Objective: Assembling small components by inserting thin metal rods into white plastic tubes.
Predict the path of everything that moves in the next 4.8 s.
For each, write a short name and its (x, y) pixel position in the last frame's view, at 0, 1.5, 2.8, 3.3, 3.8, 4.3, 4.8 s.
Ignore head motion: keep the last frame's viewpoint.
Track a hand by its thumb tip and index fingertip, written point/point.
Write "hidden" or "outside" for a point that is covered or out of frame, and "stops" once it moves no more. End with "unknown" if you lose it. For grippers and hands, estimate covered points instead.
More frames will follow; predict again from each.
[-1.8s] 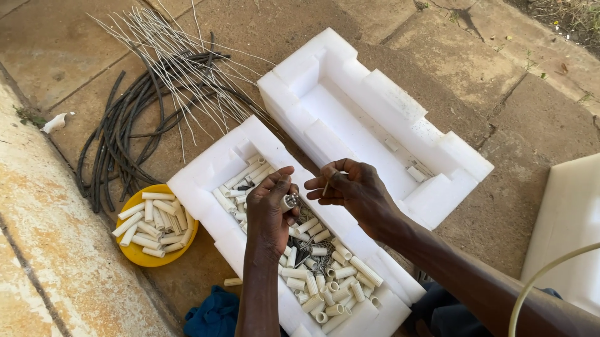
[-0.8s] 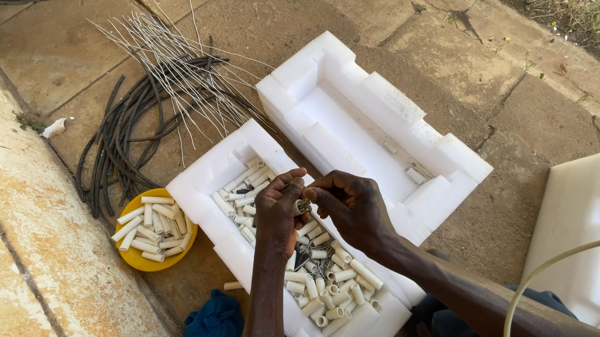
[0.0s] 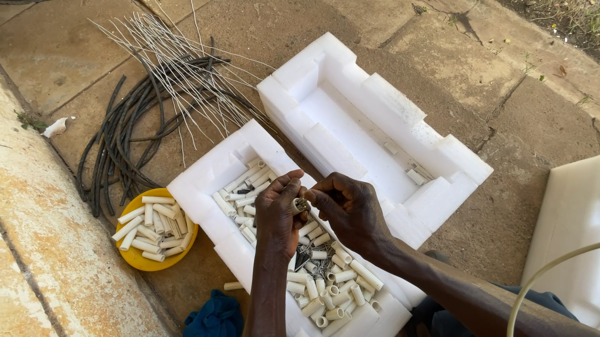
white plastic tube packed with metal rods: (298, 206) (299, 207) (285, 203) (276, 205) (283, 197) (291, 198) (290, 196)
left hand: (298, 179)/(303, 174) (297, 184)/(304, 177) (258, 179)/(285, 175) (251, 178)/(273, 175) (275, 179)/(280, 171) (283, 179)/(288, 170) (283, 177)/(288, 169)
right hand: (309, 189)/(308, 192) (300, 196)/(298, 197) (288, 213)/(285, 199) (314, 191)/(316, 187) (329, 271)/(330, 271) (330, 267)/(326, 247) (330, 264)/(330, 261)

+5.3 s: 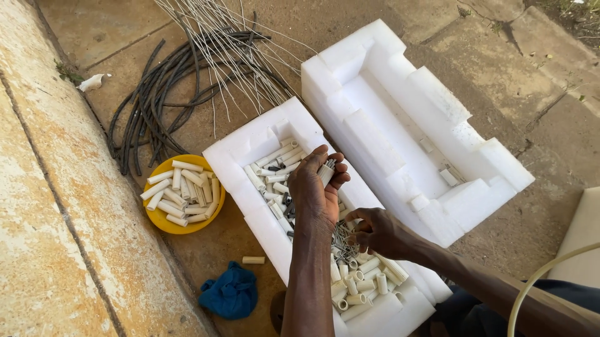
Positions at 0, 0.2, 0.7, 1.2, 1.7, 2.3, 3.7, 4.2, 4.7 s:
white plastic tube packed with metal rods: (325, 173) (322, 174) (317, 181) (340, 186) (346, 187) (343, 187) (344, 184) (349, 185) (345, 182)
short thin metal rod: hidden (353, 227) (363, 185) (370, 181) (368, 180) (365, 178) hidden hidden hidden
short thin metal rod: hidden (365, 241) hidden hidden hidden (377, 192) hidden hidden (368, 171)
left hand: (323, 154)/(326, 149) (320, 155)/(323, 149) (322, 158)/(319, 154) (352, 163)/(346, 158) (356, 170)/(352, 164) (350, 172)/(350, 168) (347, 169)/(351, 165) (353, 170)/(356, 167) (347, 169)/(351, 163)
right hand: (353, 239)/(346, 226) (358, 233)/(350, 229) (368, 183)/(363, 186) (370, 183)/(364, 181) (356, 184)/(351, 183) (372, 176)/(367, 179) (365, 170)/(361, 181) (362, 171)/(359, 177) (382, 161)/(376, 170)

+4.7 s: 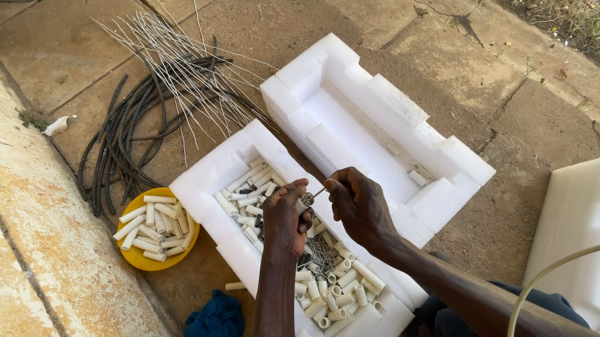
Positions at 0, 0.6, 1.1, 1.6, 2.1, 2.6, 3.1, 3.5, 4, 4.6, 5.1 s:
short thin metal rod: (320, 192) (321, 191) (319, 194) (317, 197) (319, 195) (320, 193) (322, 191) (330, 182) (325, 187) hidden hidden
left hand: (303, 190)/(308, 183) (305, 181)/(312, 172) (314, 184)/(322, 176) (312, 182)/(320, 173) (318, 184)/(325, 175) (313, 184)/(319, 176) (300, 175)/(315, 173) (311, 180)/(321, 177) (312, 180)/(323, 177) (303, 178)/(322, 187) (292, 177)/(314, 187)
right hand: (331, 180)/(328, 189) (332, 182)/(329, 187) (326, 188)/(323, 190) (329, 187)/(326, 191) (326, 192)/(323, 195) (321, 194)/(320, 199) (329, 182)/(325, 191) (342, 167)/(337, 184) (337, 175)/(332, 184) (315, 192)/(314, 199) (311, 198)/(305, 198)

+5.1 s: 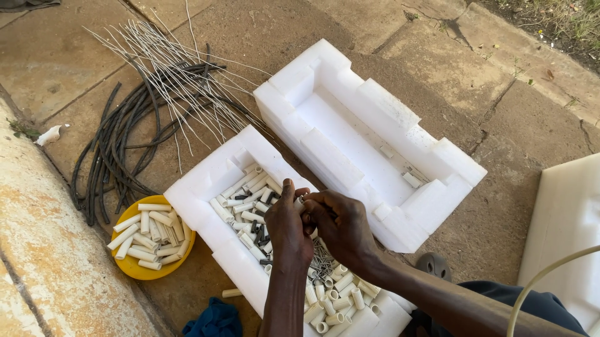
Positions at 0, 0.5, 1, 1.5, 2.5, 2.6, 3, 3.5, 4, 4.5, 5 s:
white plastic tube packed with metal rods: (299, 203) (291, 208) (296, 210) (302, 210) (291, 208) (290, 207) (285, 209) (298, 206) (294, 200) (301, 202) (302, 202)
left hand: (287, 181)/(309, 191) (279, 179)/(294, 197) (286, 183)/(301, 201) (292, 182)/(308, 204) (281, 186)/(293, 198) (280, 188)/(292, 199) (273, 189)/(286, 200) (288, 186)/(303, 199) (280, 180)/(297, 188) (279, 182)/(297, 191) (281, 182)/(301, 192)
right hand: (305, 202)/(300, 203) (319, 207)/(307, 205) (315, 204)/(307, 204) (310, 208)/(310, 209) (308, 220)/(301, 190) (307, 221)/(300, 191) (302, 226)/(290, 192) (314, 199)/(306, 193) (310, 204)/(308, 207) (312, 202)/(313, 208) (310, 208)/(312, 214)

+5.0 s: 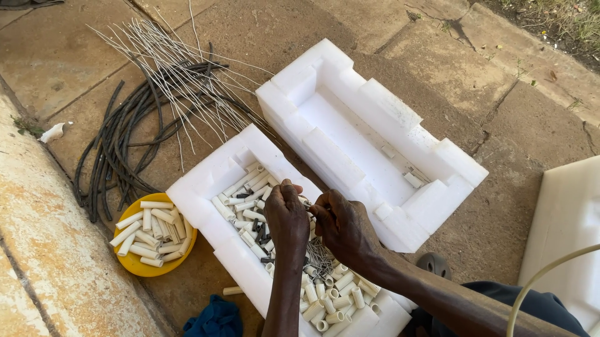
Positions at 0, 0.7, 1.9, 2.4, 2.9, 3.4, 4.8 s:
white plastic tube packed with metal rods: (303, 201) (293, 203) (287, 201) (290, 201) (296, 200) (302, 200) (292, 200)
left hand: (282, 181)/(302, 191) (277, 178)/(297, 189) (266, 176)/(293, 186) (269, 174)/(296, 185) (277, 171)/(305, 185) (288, 170)/(313, 180) (270, 176)/(297, 185)

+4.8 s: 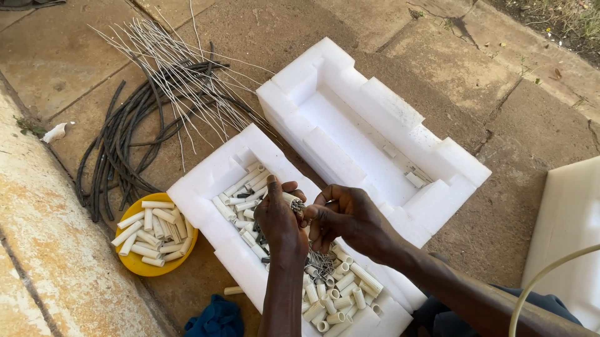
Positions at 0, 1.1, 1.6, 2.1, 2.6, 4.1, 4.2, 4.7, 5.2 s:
left hand: (270, 177)/(297, 185) (278, 185)/(294, 177) (278, 192)/(283, 178) (277, 188)/(286, 176) (276, 188)/(290, 180) (274, 182)/(289, 179) (277, 184)/(290, 178) (268, 187)/(281, 178) (279, 184)/(297, 174)
right hand: (307, 210)/(310, 217) (298, 223)/(303, 228) (298, 227)/(301, 234) (299, 224)/(301, 233) (307, 210)/(310, 225) (304, 208)/(301, 221) (304, 209)/(303, 219) (302, 215)/(303, 227) (304, 211)/(305, 222)

